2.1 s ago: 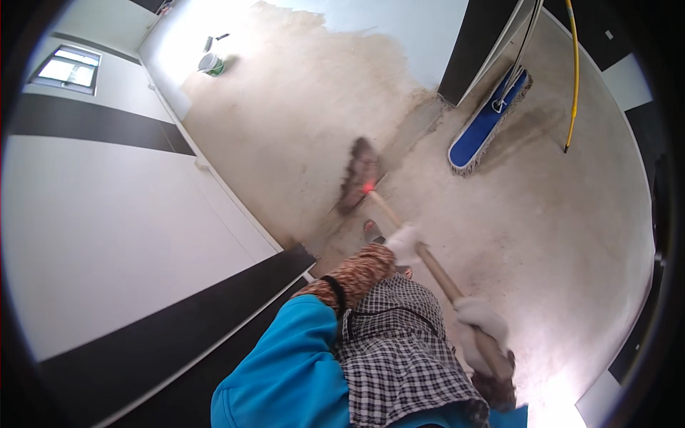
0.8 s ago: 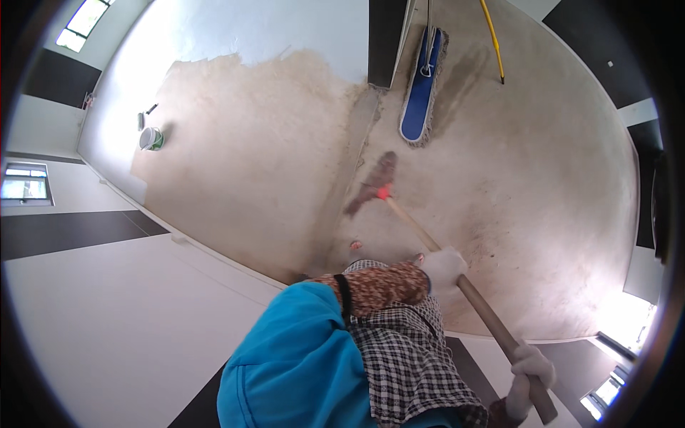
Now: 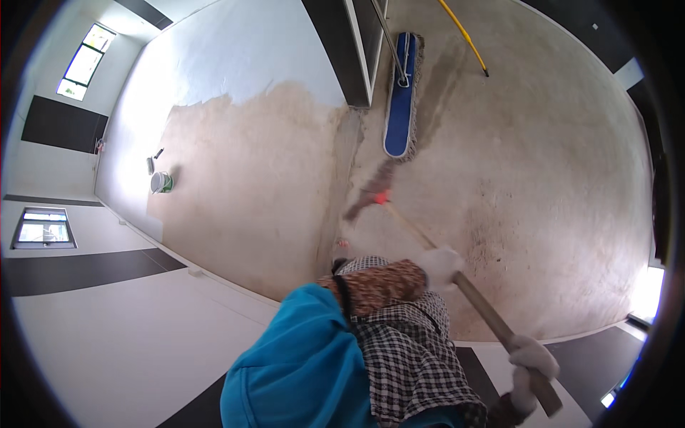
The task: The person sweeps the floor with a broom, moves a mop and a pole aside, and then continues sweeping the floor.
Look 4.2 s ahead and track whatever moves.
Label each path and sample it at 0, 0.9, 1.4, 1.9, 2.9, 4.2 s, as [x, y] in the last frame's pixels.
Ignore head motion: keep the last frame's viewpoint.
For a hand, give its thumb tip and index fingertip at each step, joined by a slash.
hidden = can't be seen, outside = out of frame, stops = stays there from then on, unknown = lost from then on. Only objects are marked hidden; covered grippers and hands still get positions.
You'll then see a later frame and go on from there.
wooden-handled broom with red collar: [420, 234] [332, 160] [431, 204] [501, 246] [488, 218] [532, 65]
blue flat dust mop: [404, 81] [404, 81] [404, 81] [404, 81] [407, 73] [414, 44]
left hand: [451, 282]/[451, 275] [370, 215]/[372, 210] [447, 260]/[451, 254] [399, 42]/[378, 50] outside outside
right hand: [513, 373]/[522, 358] [407, 268]/[409, 254] [503, 338]/[519, 336] [552, 321]/[557, 318] [513, 263]/[514, 268] [563, 52]/[562, 52]

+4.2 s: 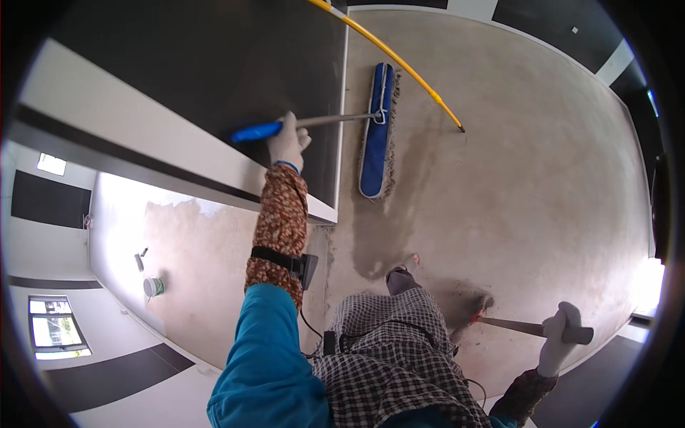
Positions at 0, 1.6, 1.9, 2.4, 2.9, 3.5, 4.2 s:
wooden-handled broom with red collar: [512, 324] [514, 281] [536, 261] [476, 305] [391, 310] [293, 342] [295, 329]
blue flat dust mop: [379, 117] [375, 117] [374, 130] stops
yellow extension pole: [390, 52] [355, 22] [389, 32] stops
left hand: [290, 114]/[289, 118] outside/[276, 10] [338, 74]/[327, 80] [478, 301]/[490, 282] [433, 302]/[430, 299] [320, 324]/[317, 321] [333, 332]/[334, 328]
right hand: [559, 314]/[561, 307] [554, 271]/[554, 268] [565, 252]/[564, 246] [518, 348]/[523, 343] [509, 343]/[515, 329] [349, 374]/[342, 374] [354, 404]/[353, 404]

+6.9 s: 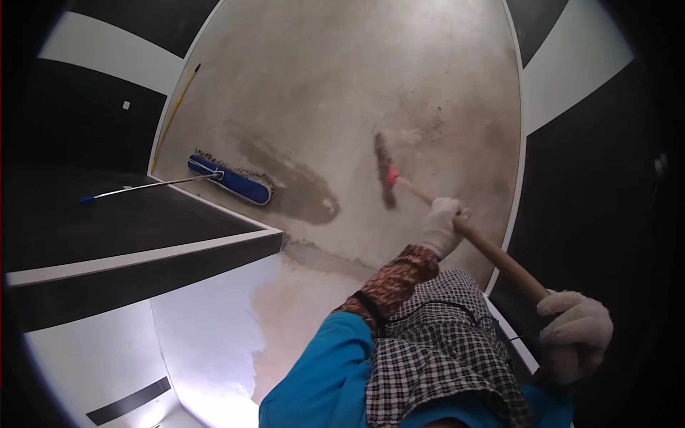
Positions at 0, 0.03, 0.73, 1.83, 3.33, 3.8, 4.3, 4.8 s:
wooden-handled broom with red collar: [426, 200] [420, 199] [364, 126] [394, 70] [424, 201] [428, 288] [495, 230] [494, 219]
left hand: [469, 215]/[464, 218] [460, 215]/[455, 217] [417, 155]/[409, 156] [435, 119]/[425, 119] [322, 200]/[328, 191] [363, 210]/[375, 198] [455, 165]/[440, 128] [456, 204]/[456, 185]
right hand: [549, 341]/[543, 337] [553, 336]/[546, 331] [434, 136]/[424, 138] [457, 114]/[445, 96] [415, 166]/[412, 166] [416, 260]/[414, 260] [464, 185]/[458, 181] [457, 180]/[454, 180]

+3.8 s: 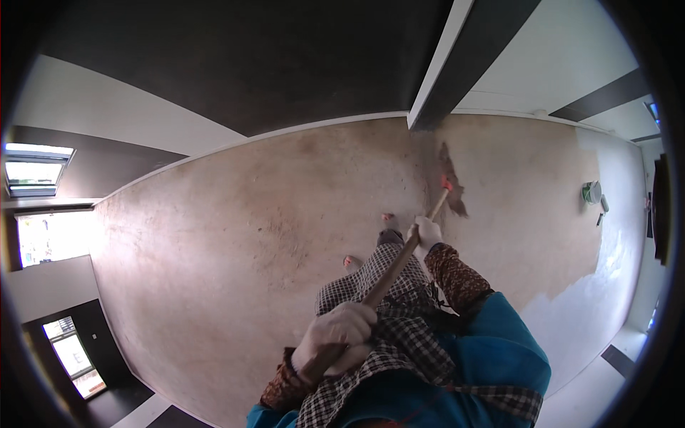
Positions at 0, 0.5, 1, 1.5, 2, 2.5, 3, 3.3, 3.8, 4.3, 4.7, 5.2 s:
wooden-handled broom with red collar: [431, 216] [348, 185] [339, 179] [375, 154] [379, 154] [358, 160] [327, 160] [355, 140] [350, 129] [350, 128] [350, 125] [350, 131]
left hand: [373, 347]/[360, 344] [299, 378]/[280, 381] [333, 311]/[317, 320] [329, 229]/[316, 251] [297, 259]/[283, 273] [264, 277]/[258, 295] [237, 302]/[227, 312] [270, 188]/[264, 211] [252, 154]/[243, 180] [212, 168]/[209, 189] [244, 171]/[225, 190] [216, 171]/[209, 198]
right hand: [412, 220]/[412, 222] [323, 215]/[322, 221] [322, 214]/[324, 218] [358, 188]/[360, 189] [371, 188]/[371, 190] [352, 195]/[355, 197] [323, 198]/[327, 202] [354, 170]/[355, 172] [347, 161]/[351, 164] [341, 166]/[342, 169] [341, 162]/[340, 165] [339, 166]/[341, 170]

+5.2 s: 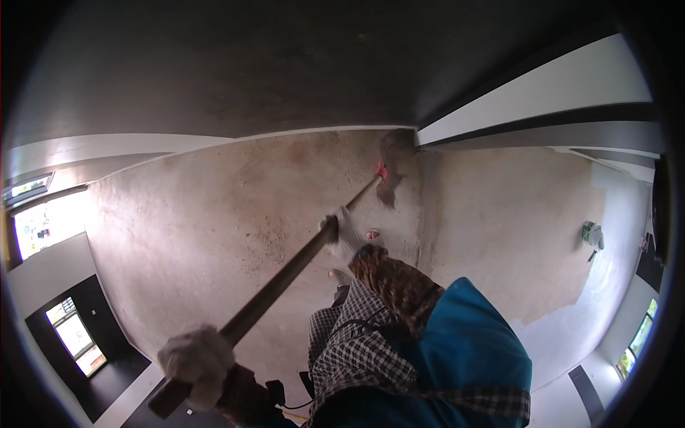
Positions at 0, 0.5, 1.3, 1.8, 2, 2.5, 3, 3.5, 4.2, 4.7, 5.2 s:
wooden-handled broom with red collar: [349, 205] [321, 223] [241, 244] [185, 254] [208, 244] [160, 240] [152, 234] [157, 232] [198, 336] [286, 321] [238, 264]
left hand: [213, 364]/[211, 368] [250, 396]/[240, 401] [194, 364]/[195, 368] [167, 365]/[173, 372] [170, 344]/[174, 351] [138, 334]/[143, 344] [122, 302]/[123, 311] [126, 298]/[130, 309] [189, 390]/[200, 381] [261, 293]/[272, 292] [231, 227]/[234, 227]
right hand: [335, 206]/[336, 211] [320, 224]/[323, 227] [276, 232]/[278, 237] [223, 241]/[226, 245] [255, 226]/[256, 232] [202, 238]/[204, 239] [195, 225]/[197, 225] [203, 218]/[204, 219] [218, 329]/[234, 323] [215, 312]/[217, 314] [132, 251]/[130, 251]

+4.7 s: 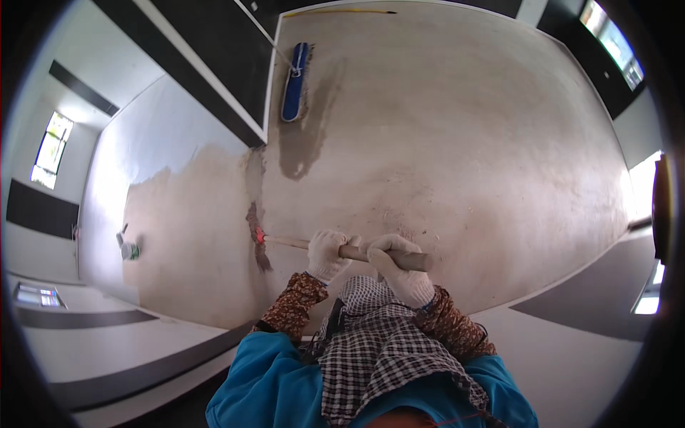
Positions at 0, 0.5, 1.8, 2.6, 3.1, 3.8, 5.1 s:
wooden-handled broom with red collar: [304, 245] [396, 256] [475, 215] [427, 196] [404, 177] [497, 159] [336, 130]
left hand: [357, 240]/[344, 245] [424, 270]/[421, 269] [503, 251]/[502, 250] [462, 238]/[461, 235] [441, 216]/[435, 215] [517, 205]/[515, 201] [379, 149]/[375, 154]
right hand: [371, 259]/[372, 254] [505, 300]/[504, 304] [599, 301]/[598, 306] [524, 222]/[524, 229] [551, 217]/[549, 217] [610, 207]/[608, 217] [467, 93]/[467, 94]

